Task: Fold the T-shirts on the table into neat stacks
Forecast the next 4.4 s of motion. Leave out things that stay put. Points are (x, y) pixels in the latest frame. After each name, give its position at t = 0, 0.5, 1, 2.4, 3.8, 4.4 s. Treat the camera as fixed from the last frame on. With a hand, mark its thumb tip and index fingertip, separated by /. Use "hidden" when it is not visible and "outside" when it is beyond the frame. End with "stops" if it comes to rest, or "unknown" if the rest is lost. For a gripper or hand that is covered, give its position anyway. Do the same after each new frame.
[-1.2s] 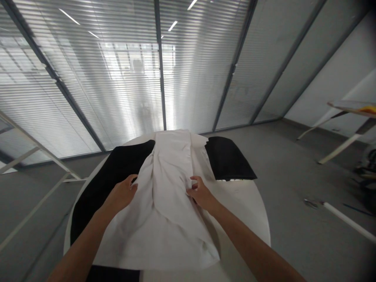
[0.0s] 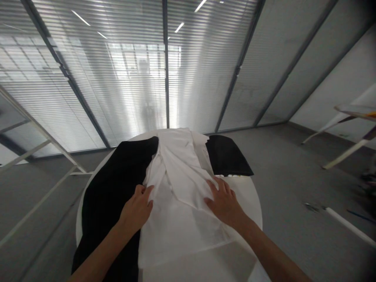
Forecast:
white T-shirt: (182, 188) (182, 187) (179, 188) (176, 195) (180, 197) (180, 196)
left hand: (151, 201)/(153, 188) (180, 202)/(182, 190) (166, 185)/(169, 185) (151, 236)/(157, 224) (144, 250)/(151, 244) (160, 179)/(156, 173)
right hand: (209, 197)/(207, 182) (200, 201)/(199, 204) (187, 199)/(187, 203) (197, 253)/(187, 232) (227, 241)/(224, 244) (202, 186)/(201, 180)

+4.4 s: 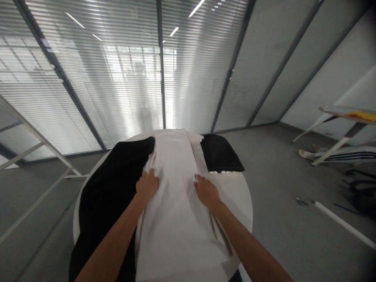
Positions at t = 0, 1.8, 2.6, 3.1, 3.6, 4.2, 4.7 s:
white T-shirt: (176, 192) (176, 202) (175, 209) (174, 209) (173, 210) (173, 204) (173, 205)
left hand: (157, 177)/(153, 171) (157, 165)/(154, 166) (156, 165)/(155, 165) (155, 165)/(154, 164) (154, 163)/(154, 159) (152, 159)/(151, 154) (152, 159)/(151, 155)
right hand: (197, 182)/(196, 176) (191, 162)/(192, 163) (191, 159)/(192, 158) (187, 164)/(186, 162) unknown

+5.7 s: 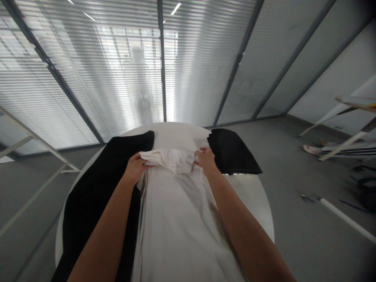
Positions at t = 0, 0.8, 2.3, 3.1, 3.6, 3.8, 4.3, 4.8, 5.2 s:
left hand: (150, 160)/(148, 155) (148, 158)/(146, 155) (155, 164)/(154, 161) (168, 169)/(167, 159) (153, 167)/(153, 159) (152, 168)/(151, 165) (153, 156)/(150, 152) (148, 153)/(146, 147) (148, 156)/(145, 150)

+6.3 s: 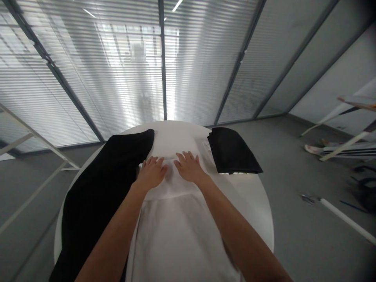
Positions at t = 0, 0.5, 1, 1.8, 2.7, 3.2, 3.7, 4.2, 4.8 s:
white T-shirt: (177, 218) (178, 218) (178, 219) (177, 205) (175, 194) (176, 197) (175, 199) (176, 202) (177, 210)
left hand: (165, 166)/(163, 160) (158, 165)/(158, 160) (146, 167)/(147, 163) (149, 155)/(144, 154) (144, 164)/(141, 159) (144, 173)/(144, 167) (140, 193)/(143, 189) (133, 212)/(142, 216) (133, 236)/(137, 243)
right hand: (177, 162)/(178, 155) (181, 161)/(182, 156) (190, 165)/(190, 158) (192, 151)/(194, 148) (205, 157)/(206, 154) (209, 165)/(207, 163) (215, 177)/(211, 177) (217, 190)/(213, 197) (213, 190)/(209, 195)

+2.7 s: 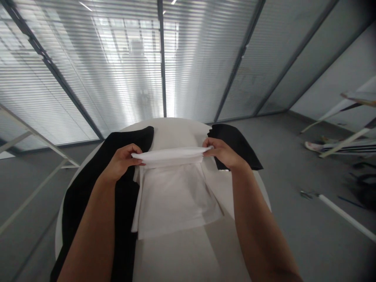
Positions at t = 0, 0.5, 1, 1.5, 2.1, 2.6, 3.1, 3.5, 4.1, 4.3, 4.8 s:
white T-shirt: (175, 190) (176, 193) (175, 194) (176, 198) (177, 205) stops
left hand: (144, 160)/(141, 155) (143, 169)/(144, 163) (140, 189)/(143, 185) (134, 207)/(142, 211) (134, 231)/(138, 238) (155, 195)/(160, 192) (168, 186)/(163, 174) (153, 177)/(151, 177) (151, 175)/(149, 177) (149, 175)/(148, 177) (149, 176)/(149, 174)
right hand: (205, 153)/(206, 150) (210, 161)/(208, 159) (215, 173)/(211, 173) (218, 186)/(213, 192) (214, 186)/(210, 191) (197, 171)/(193, 166) (193, 173)/(193, 165) (202, 166)/(201, 167) (205, 165)/(204, 159) (207, 163)/(205, 160) (200, 169)/(195, 158)

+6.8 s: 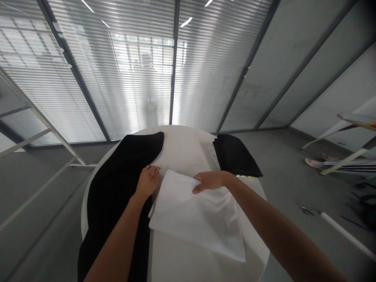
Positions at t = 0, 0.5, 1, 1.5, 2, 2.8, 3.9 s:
white T-shirt: (197, 214) (218, 178) (238, 158) stops
long unfolded black garment: (115, 195) (115, 195) (115, 195) (115, 195) (115, 195) (115, 195) (136, 194)
left hand: (157, 169)/(161, 169) (159, 173)/(162, 172) (160, 176)/(163, 175) (160, 176)/(163, 173) (160, 177)/(163, 173) (160, 177)/(163, 173) (179, 183)/(186, 181)
right hand: (195, 194)/(192, 192) (227, 166)/(216, 158) (246, 148)/(248, 147) unknown

